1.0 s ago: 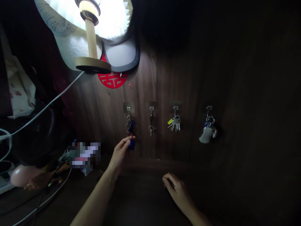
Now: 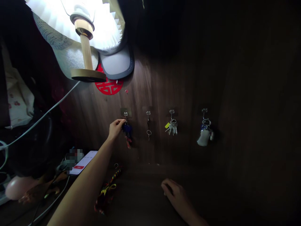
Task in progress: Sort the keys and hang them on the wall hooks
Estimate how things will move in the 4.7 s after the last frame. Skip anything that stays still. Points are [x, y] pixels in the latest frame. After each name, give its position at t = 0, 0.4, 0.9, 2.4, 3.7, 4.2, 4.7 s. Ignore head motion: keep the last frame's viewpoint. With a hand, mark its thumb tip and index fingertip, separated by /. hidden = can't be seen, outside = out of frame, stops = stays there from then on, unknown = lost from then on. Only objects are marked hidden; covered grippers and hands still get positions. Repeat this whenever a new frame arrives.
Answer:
multicolored braided keychain: [114, 176] [114, 176] [114, 176] [153, 181] [163, 176] [163, 168] [164, 167]
left hand: [126, 119]/[126, 121] [125, 123]/[124, 124] [120, 148]/[119, 147] [156, 206]/[159, 187] [147, 173]/[149, 172] [152, 180]/[151, 168] [150, 176]/[149, 169]
right hand: [163, 184]/[163, 191] [163, 184]/[163, 190] [162, 186]/[163, 193] [161, 185]/[159, 188] [165, 180]/[168, 170] [172, 174]/[172, 171] [173, 168]/[172, 168]

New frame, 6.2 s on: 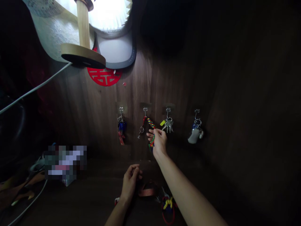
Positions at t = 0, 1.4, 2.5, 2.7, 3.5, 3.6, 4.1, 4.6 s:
multicolored braided keychain: [151, 126] [146, 131] stops
key with orange-brown strap: [148, 191] [155, 188] [144, 169] [146, 170] [154, 175] [154, 173] [156, 170] [155, 166]
left hand: [140, 167]/[140, 166] [155, 192]/[154, 192] [143, 171]/[145, 163] [142, 172]/[145, 162] [148, 174]/[160, 185] [148, 175]/[159, 183] [150, 183]/[159, 182] [147, 174]/[149, 171]
right hand: [154, 128]/[156, 130] [162, 173]/[159, 174] [152, 180]/[149, 170] [150, 182]/[150, 172] [161, 166]/[158, 167] [163, 165]/[161, 165] [168, 162]/[166, 163] [162, 155]/[161, 156]

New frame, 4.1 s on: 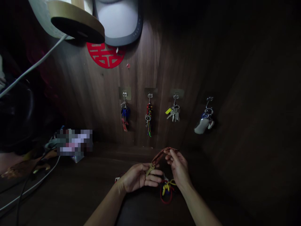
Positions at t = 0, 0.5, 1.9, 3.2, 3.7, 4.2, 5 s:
key with orange-brown strap: [158, 156] [157, 153] [149, 114] stops
silver key with short red loop: [118, 180] [118, 180] [118, 180] [122, 180] [141, 169] [146, 167] [145, 176]
left hand: [151, 167]/[160, 167] [148, 159]/[151, 157] [142, 154]/[142, 153] [119, 146]/[120, 146] [136, 155]/[136, 155] [143, 166]/[145, 167] [144, 163]/[146, 164]
right hand: [170, 150]/[168, 150] [165, 143]/[164, 144] [152, 118]/[154, 113] [131, 188]/[124, 175] [148, 169]/[146, 170] [150, 169]/[148, 169] [151, 166]/[149, 167]

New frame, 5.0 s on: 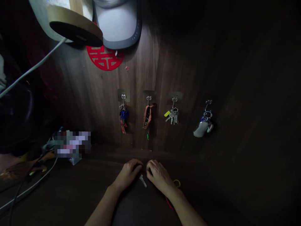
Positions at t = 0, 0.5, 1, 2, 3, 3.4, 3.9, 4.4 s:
silver key with short red loop: [142, 180] [142, 177] [142, 177] [151, 174] [149, 166] [149, 163] [155, 143] [150, 118]
left hand: [141, 167]/[144, 168] [141, 169]/[142, 171] [141, 174]/[141, 170] [146, 163]/[150, 167] [150, 167]/[148, 171] [147, 164]/[145, 167] [146, 164]/[145, 166] [147, 163]/[145, 165]
right hand: [149, 169]/[147, 171] [149, 167]/[146, 167] [148, 168]/[146, 171] [151, 160]/[150, 163] [155, 156]/[155, 158] [156, 155]/[157, 156] [154, 130]/[154, 130] [149, 103]/[148, 105]

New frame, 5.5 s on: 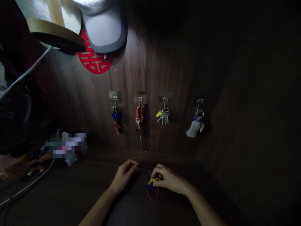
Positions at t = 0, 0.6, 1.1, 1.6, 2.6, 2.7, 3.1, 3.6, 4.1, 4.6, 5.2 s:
yellow cord keychain with blue fob: [152, 183] [148, 170] [142, 165] [143, 161] [144, 163] [146, 156] [141, 120] [139, 116] stops
keys with long red cord loop: [152, 193] [147, 186] [142, 180] [144, 179] [141, 179] [142, 180] [141, 176] [140, 174] [142, 175] stops
left hand: [138, 166]/[138, 166] [143, 179]/[144, 168] [138, 165]/[138, 171] [135, 163]/[139, 161] [139, 168]/[142, 171] [138, 167]/[141, 169] [137, 165]/[139, 167] stops
right hand: [157, 185]/[152, 180] [148, 164]/[148, 171] [147, 163]/[147, 169] [155, 160]/[152, 151] [148, 150]/[146, 151] [146, 144]/[144, 144] [141, 111]/[141, 113] [140, 105]/[137, 107] [143, 118]/[141, 107] [147, 142]/[146, 131] [151, 174]/[144, 166]

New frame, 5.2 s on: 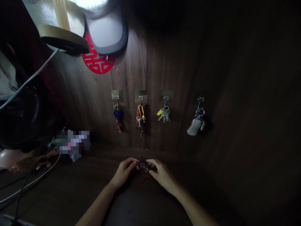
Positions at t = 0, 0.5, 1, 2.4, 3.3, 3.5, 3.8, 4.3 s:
keys with long red cord loop: [144, 172] [142, 171] [141, 172] [143, 161] [140, 121] [138, 115] stops
left hand: [139, 162]/[140, 163] [137, 162]/[139, 161] [136, 161]/[146, 169] [141, 172]/[141, 160] [139, 164]/[139, 162] stops
right hand: [152, 171]/[145, 162] [146, 179]/[144, 182] [145, 163]/[146, 165] [153, 155]/[154, 153] [140, 112]/[139, 112] [139, 104]/[138, 105] [138, 102]/[138, 104] [140, 115]/[140, 108]

